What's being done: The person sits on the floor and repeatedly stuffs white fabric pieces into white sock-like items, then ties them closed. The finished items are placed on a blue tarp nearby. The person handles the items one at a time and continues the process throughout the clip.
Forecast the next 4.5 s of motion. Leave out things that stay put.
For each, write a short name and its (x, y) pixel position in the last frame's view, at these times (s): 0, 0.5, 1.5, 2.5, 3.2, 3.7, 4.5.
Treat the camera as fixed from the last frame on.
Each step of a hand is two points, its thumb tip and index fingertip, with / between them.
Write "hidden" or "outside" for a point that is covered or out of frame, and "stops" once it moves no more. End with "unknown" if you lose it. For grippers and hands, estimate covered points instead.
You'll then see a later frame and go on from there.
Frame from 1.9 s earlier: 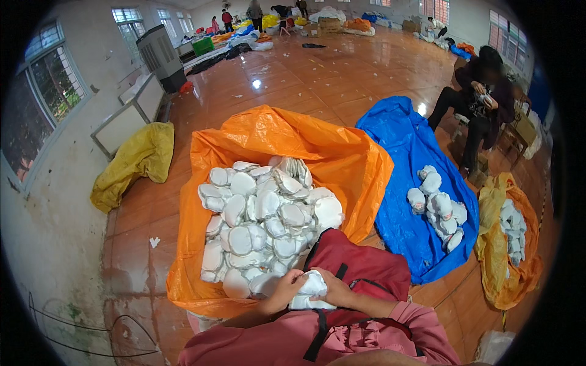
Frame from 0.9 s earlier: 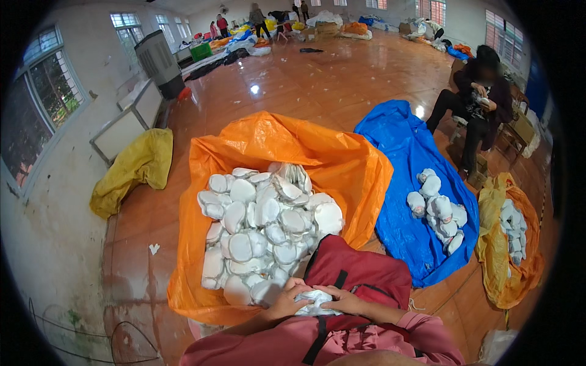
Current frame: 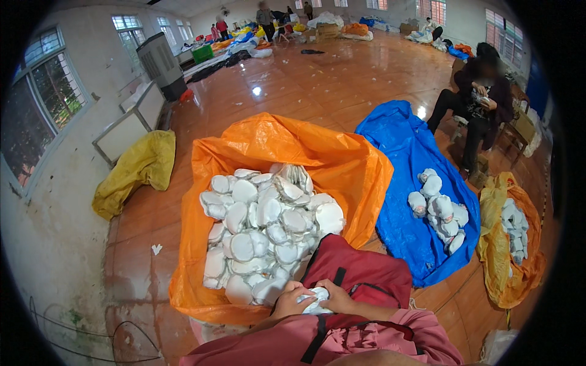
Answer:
left hand: (314, 300)/(311, 294) (313, 302)/(308, 287) (304, 305)/(304, 295) (303, 305)/(304, 293) (301, 314)/(316, 301) (313, 312)/(328, 298) (320, 300)/(331, 287)
right hand: (319, 304)/(317, 287) (321, 298)/(314, 294) (310, 300)/(302, 275) (310, 302)/(310, 286) (324, 305)/(321, 300) (328, 301)/(327, 296) (324, 308)/(328, 285)

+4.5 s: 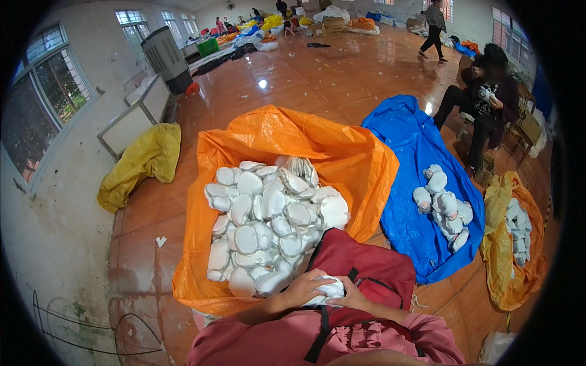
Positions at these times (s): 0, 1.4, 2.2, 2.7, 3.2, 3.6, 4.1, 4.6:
white fabric plush toy skin: (327, 290) (324, 275) (319, 284) (319, 285) (319, 287) (320, 285) (318, 283) (314, 284)
left hand: (323, 294)/(334, 281) (319, 260)/(316, 254) (316, 270)/(316, 264) (315, 272)/(317, 265) (315, 273)/(317, 265) (316, 274)/(317, 264) (317, 270)/(313, 255) (306, 261)/(310, 260)
right hand: (327, 302)/(331, 279) (321, 275)/(328, 258) (317, 281)/(325, 270) (315, 285)/(324, 271) (314, 286)/(322, 273) (314, 280)/(321, 270) stops

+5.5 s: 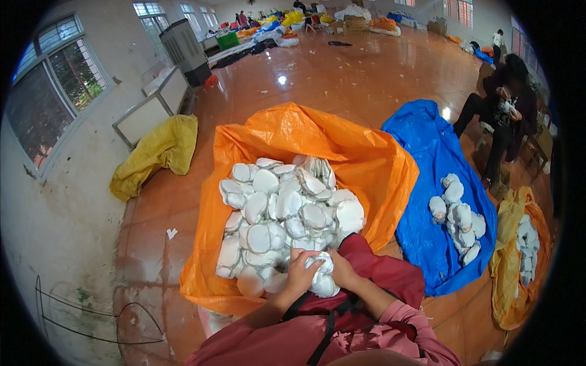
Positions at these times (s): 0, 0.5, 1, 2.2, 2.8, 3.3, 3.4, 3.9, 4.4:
white fabric plush toy skin: (322, 275) (331, 279) (331, 281) (335, 288) stops
left hand: (321, 262)/(316, 254) (328, 269)/(326, 262) (326, 272)/(321, 266) (333, 285)/(333, 281) (335, 284)/(331, 279) (331, 283)/(329, 283) (332, 284)/(330, 285) (325, 285)/(321, 278) (330, 287)/(326, 284)
right hand: (322, 268)/(324, 256) (331, 280)/(335, 259) (333, 280)/(335, 259) (334, 283)/(336, 263) (343, 289)/(337, 277) (333, 287)/(339, 270) (333, 286)/(340, 272) (335, 288)/(338, 278) (338, 293)/(340, 281)

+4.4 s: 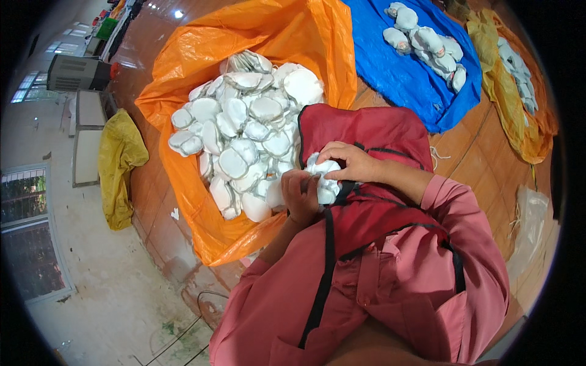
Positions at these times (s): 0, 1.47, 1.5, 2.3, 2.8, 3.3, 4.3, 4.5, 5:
white fabric plush toy skin: (324, 178) (328, 185) (327, 186) (324, 184) (321, 181) (320, 183) (314, 174) (314, 152) (319, 145)
left hand: (316, 177)/(308, 177) (324, 184)/(323, 179) (325, 183)/(323, 179) (316, 176)/(318, 172) (319, 181)/(312, 170) (318, 185)/(312, 166) (311, 173)/(298, 160) (312, 155)/(302, 141) (324, 159)/(329, 144)
right hand: (327, 179)/(321, 166) (329, 184)/(329, 169) (329, 184)/(327, 168) (319, 176)/(319, 167) (325, 177)/(326, 171) (324, 172)/(325, 167) (312, 152)/(311, 148) (317, 133)/(314, 127) (335, 144)/(335, 134)

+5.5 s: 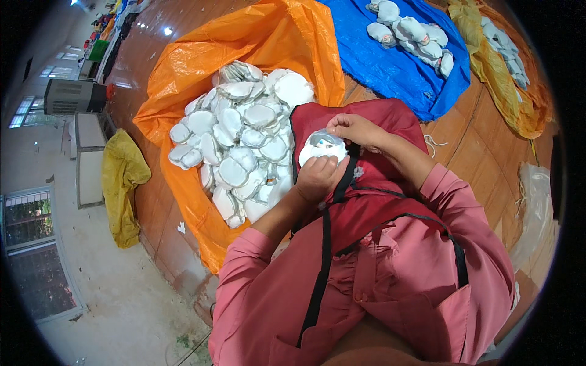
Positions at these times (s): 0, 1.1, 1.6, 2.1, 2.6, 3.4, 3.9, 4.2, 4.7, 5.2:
white fabric plush toy skin: (322, 149) (333, 169) (336, 176) (342, 179) (341, 177) (338, 177) (340, 175) (340, 174) (339, 188) (344, 184)
left hand: (341, 170)/(347, 161) (346, 187)/(331, 159) (352, 189)/(331, 156) (351, 190)/(329, 159) (348, 177)/(330, 159) (338, 191)/(329, 160) (335, 184)/(335, 164) (339, 182)/(332, 159) (324, 201)/(320, 187) (337, 196)/(332, 184)
right hand: (328, 131)/(327, 133) (340, 176)/(325, 137) (344, 180)/(327, 157) (358, 185)/(349, 153) (353, 185)/(343, 151) (348, 190)/(336, 151) (344, 183)/(338, 145) (339, 178)/(338, 146) (346, 195)/(332, 170) (355, 196)/(340, 157)

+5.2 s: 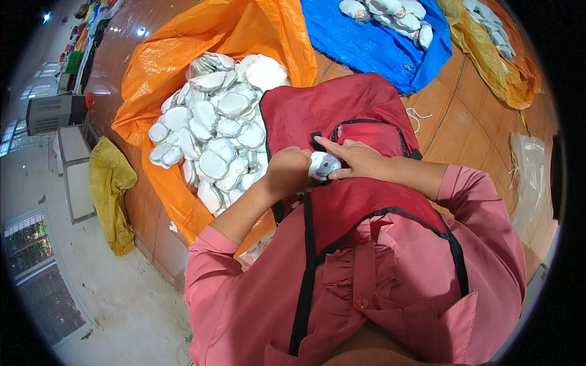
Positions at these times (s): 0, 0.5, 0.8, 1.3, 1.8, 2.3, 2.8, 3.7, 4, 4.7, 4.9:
white fabric plush toy skin: (323, 166) (320, 164) (323, 160) (321, 168) (315, 167) (312, 166) (312, 169) (307, 171) (312, 165) (320, 162) (322, 161)
left hand: (317, 179)/(310, 167) (317, 172)/(312, 157) (328, 166)/(310, 158) (322, 157)/(316, 155) (315, 152)/(303, 146) (319, 154)/(308, 154) (313, 150)/(309, 155) (302, 151)/(301, 157) (299, 146)/(303, 158) (314, 153)/(305, 151) (315, 154)/(307, 150)
right hand: (336, 178)/(316, 138) (326, 169)/(315, 129) (328, 164)/(315, 132) (330, 161)/(319, 135) (327, 165)/(309, 137) (324, 164)/(309, 141) (321, 165)/(306, 140) (326, 164)/(311, 166) (325, 156)/(325, 147) stops

